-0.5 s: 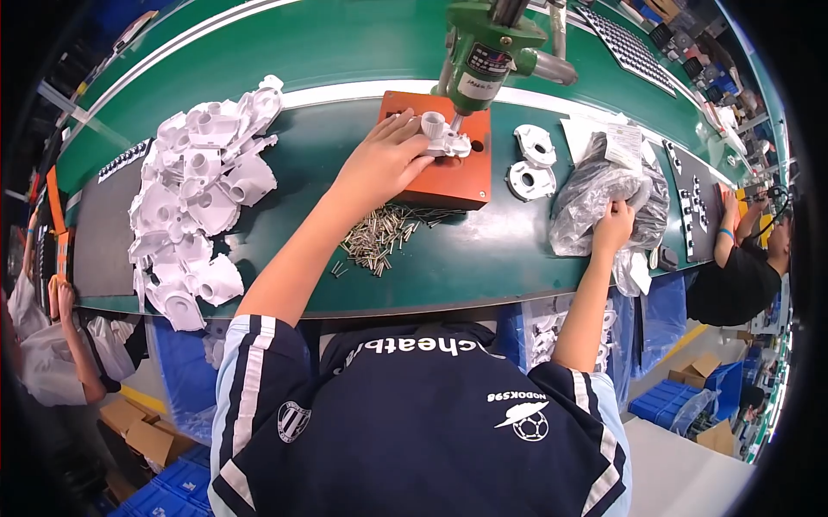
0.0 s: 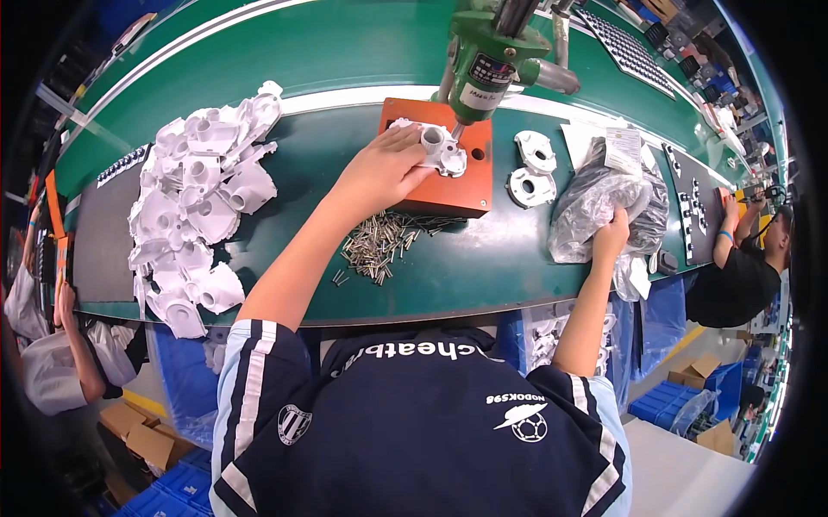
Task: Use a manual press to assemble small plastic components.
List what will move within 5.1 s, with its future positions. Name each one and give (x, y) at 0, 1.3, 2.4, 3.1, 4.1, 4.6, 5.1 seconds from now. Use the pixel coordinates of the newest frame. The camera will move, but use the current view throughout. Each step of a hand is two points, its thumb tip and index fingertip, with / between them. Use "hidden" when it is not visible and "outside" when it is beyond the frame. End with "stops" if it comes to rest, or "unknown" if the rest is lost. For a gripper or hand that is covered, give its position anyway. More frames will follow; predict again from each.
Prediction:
left hand: (428, 171)/(421, 154) (447, 206)/(436, 150) (448, 207)/(435, 150) (442, 179)/(436, 152) stops
right hand: (605, 208)/(610, 201) (479, 149)/(484, 143) (462, 171)/(458, 154) (420, 243)/(419, 234) (479, 206)/(484, 201) (466, 140)/(471, 135) (458, 141)/(463, 136)

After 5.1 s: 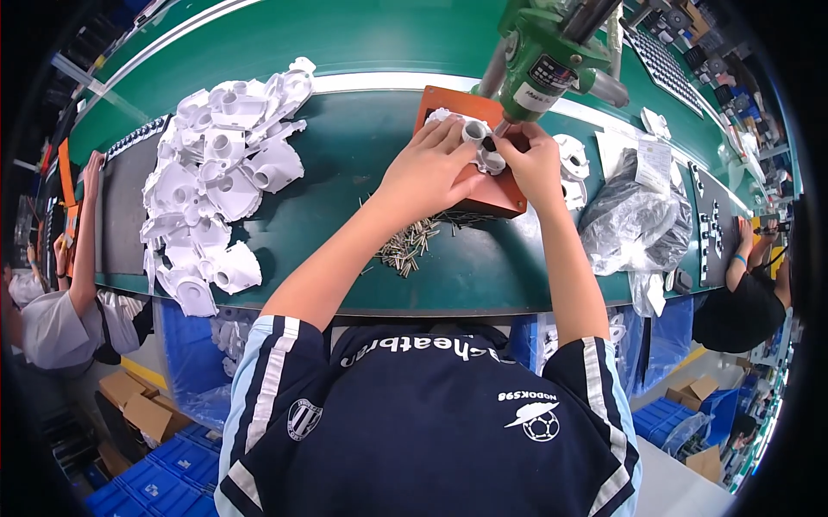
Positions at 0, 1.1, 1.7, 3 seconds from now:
metal press lever: (616, 41) (616, 41) (614, 36) (638, 32)
left hand: (474, 178)/(468, 146) (475, 176)/(472, 140) (476, 176)/(475, 149) (474, 143)/(478, 101)
right hand: (495, 137)/(500, 132) (516, 178)/(511, 160) outside unknown

